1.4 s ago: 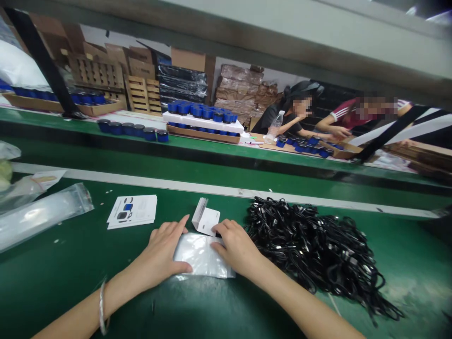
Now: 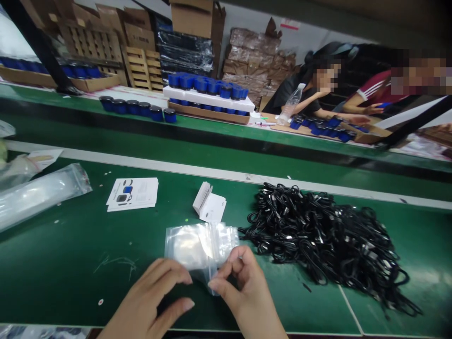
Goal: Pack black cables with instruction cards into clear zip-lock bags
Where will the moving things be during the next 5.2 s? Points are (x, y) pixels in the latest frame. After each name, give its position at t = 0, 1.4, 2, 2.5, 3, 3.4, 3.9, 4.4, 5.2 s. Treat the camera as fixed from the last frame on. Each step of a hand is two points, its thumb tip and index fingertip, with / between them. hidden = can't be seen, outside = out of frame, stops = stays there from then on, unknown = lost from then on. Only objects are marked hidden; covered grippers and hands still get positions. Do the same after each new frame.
folded instruction card: (204, 199) (204, 199) (201, 200) (203, 197) (212, 199) (176, 289) (188, 289) (201, 290) (185, 276)
clear zip-lock bag: (201, 256) (174, 269) (172, 273) (169, 258) (166, 244) (164, 231) (159, 247) (161, 256) (182, 273)
left hand: (187, 300)/(191, 295) (181, 299)/(179, 326) (177, 284)/(168, 310) unknown
right hand: (210, 281)/(228, 269) (203, 287)/(197, 303) (201, 190)/(205, 206) (201, 192)/(204, 200) (212, 190)/(212, 199) (191, 291)/(182, 299) unknown

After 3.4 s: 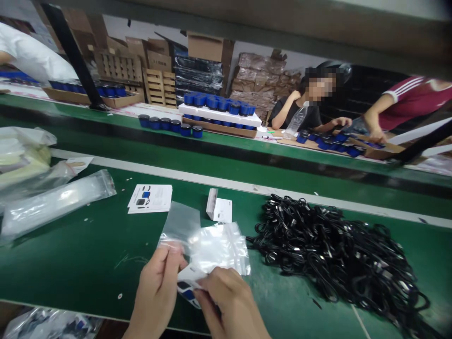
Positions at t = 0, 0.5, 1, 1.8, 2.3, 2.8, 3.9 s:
folded instruction card: (191, 285) (202, 287) (214, 288) (198, 275) (195, 258) (194, 258) (207, 270)
clear zip-lock bag: (180, 233) (176, 246) (177, 254) (195, 274) (196, 255) (195, 259) (207, 271)
coiled black cable: hidden hidden hidden hidden (279, 248) (226, 283) (209, 274)
left hand: (178, 245)/(182, 261) (176, 251)/(177, 269) (192, 270)/(193, 282) unknown

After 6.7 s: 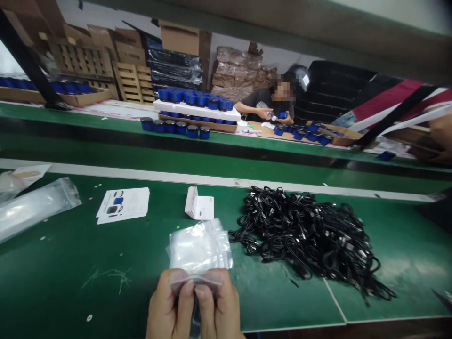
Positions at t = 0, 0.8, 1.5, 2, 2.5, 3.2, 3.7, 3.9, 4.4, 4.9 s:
folded instruction card: (196, 299) (188, 311) (186, 327) outside hidden hidden hidden hidden hidden hidden
clear zip-lock bag: (196, 292) (188, 306) (186, 322) outside hidden hidden hidden hidden hidden hidden
coiled black cable: (196, 306) (185, 312) (182, 328) outside hidden hidden hidden hidden hidden hidden
clear zip-lock bag: hidden hidden hidden hidden hidden (182, 264) (173, 271) (179, 266) (174, 271) (170, 272)
left hand: (187, 281)/(190, 281) (186, 279)/(185, 297) (193, 286)/(195, 301) outside outside (162, 255)/(164, 249) (145, 257)/(145, 258) (172, 285)/(171, 280) (178, 293)/(177, 315) (176, 291)/(177, 306)
right hand: (205, 285)/(201, 277) (207, 280)/(209, 297) (196, 291)/(200, 305) outside/(173, 329) unknown

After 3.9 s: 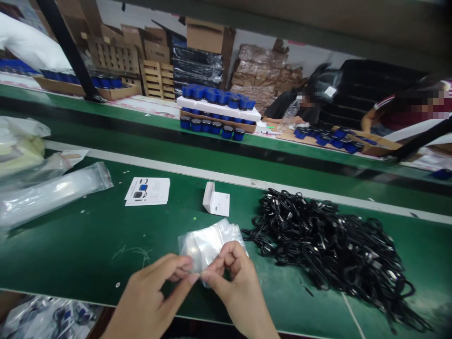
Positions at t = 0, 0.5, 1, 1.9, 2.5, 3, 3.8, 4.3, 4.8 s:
clear zip-lock bag: (198, 252) (192, 257) (188, 258) (174, 261) (170, 255) (168, 255) (164, 237) (176, 241) (187, 246)
folded instruction card: hidden hidden hidden (211, 195) (211, 197) (217, 198) (179, 291) (199, 278) (196, 261)
left hand: (191, 268)/(189, 264) (197, 277)/(194, 296) (193, 275)/(193, 289) (196, 274)/(189, 296) (186, 262)/(174, 284) (185, 263)/(173, 286) (162, 243)/(161, 265) (180, 251)/(180, 262) (190, 268)/(195, 269)
right hand: (204, 273)/(219, 265) (190, 286)/(204, 267) (196, 287)/(188, 273) (209, 277)/(203, 290) (211, 191)/(215, 197) (215, 187)/(213, 192) (176, 303)/(192, 273) (208, 291)/(198, 283) (213, 280)/(201, 286)

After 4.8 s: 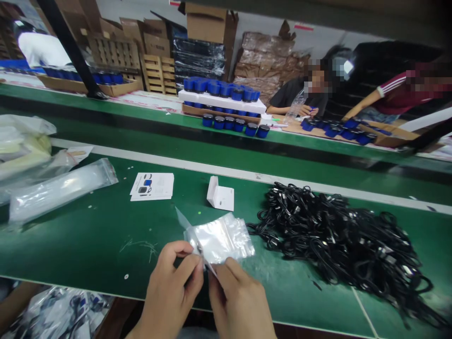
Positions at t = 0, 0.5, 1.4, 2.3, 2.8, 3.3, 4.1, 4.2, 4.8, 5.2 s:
clear zip-lock bag: (192, 240) (190, 255) (190, 249) (196, 251) (207, 267) (191, 331) (204, 286) (207, 281) (209, 287) (207, 296)
folded instruction card: (201, 255) (192, 256) (187, 244) (192, 247) (199, 262) outside (201, 290) (205, 285) (208, 300) (207, 302)
coiled black cable: hidden hidden (216, 274) (209, 261) (201, 264) (192, 305) (201, 286) (205, 282) (208, 302) (204, 301)
left hand: (195, 262)/(200, 262) (201, 282)/(208, 286) (207, 253)/(204, 270) (202, 274)/(209, 281) (219, 303)/(224, 301) (213, 293)/(206, 301) (198, 262)/(201, 275) (199, 257)/(201, 271) (205, 265)/(208, 280) (209, 265)/(208, 285)
right hand: (219, 273)/(207, 279) (212, 266)/(209, 257) (233, 267)/(221, 260) (208, 277)/(205, 271) unknown

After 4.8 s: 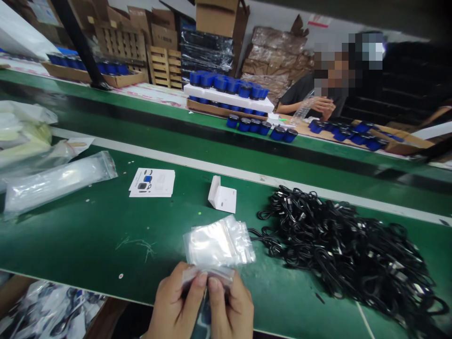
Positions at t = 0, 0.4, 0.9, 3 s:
clear zip-lock bag: (206, 294) (204, 305) (207, 306) hidden
left hand: (203, 271)/(206, 286) (207, 272)/(206, 293) (204, 283)/(207, 294) unknown
right hand: (214, 279)/(206, 280) (222, 275)/(222, 293) (219, 289)/(212, 300) (218, 268)/(215, 244)

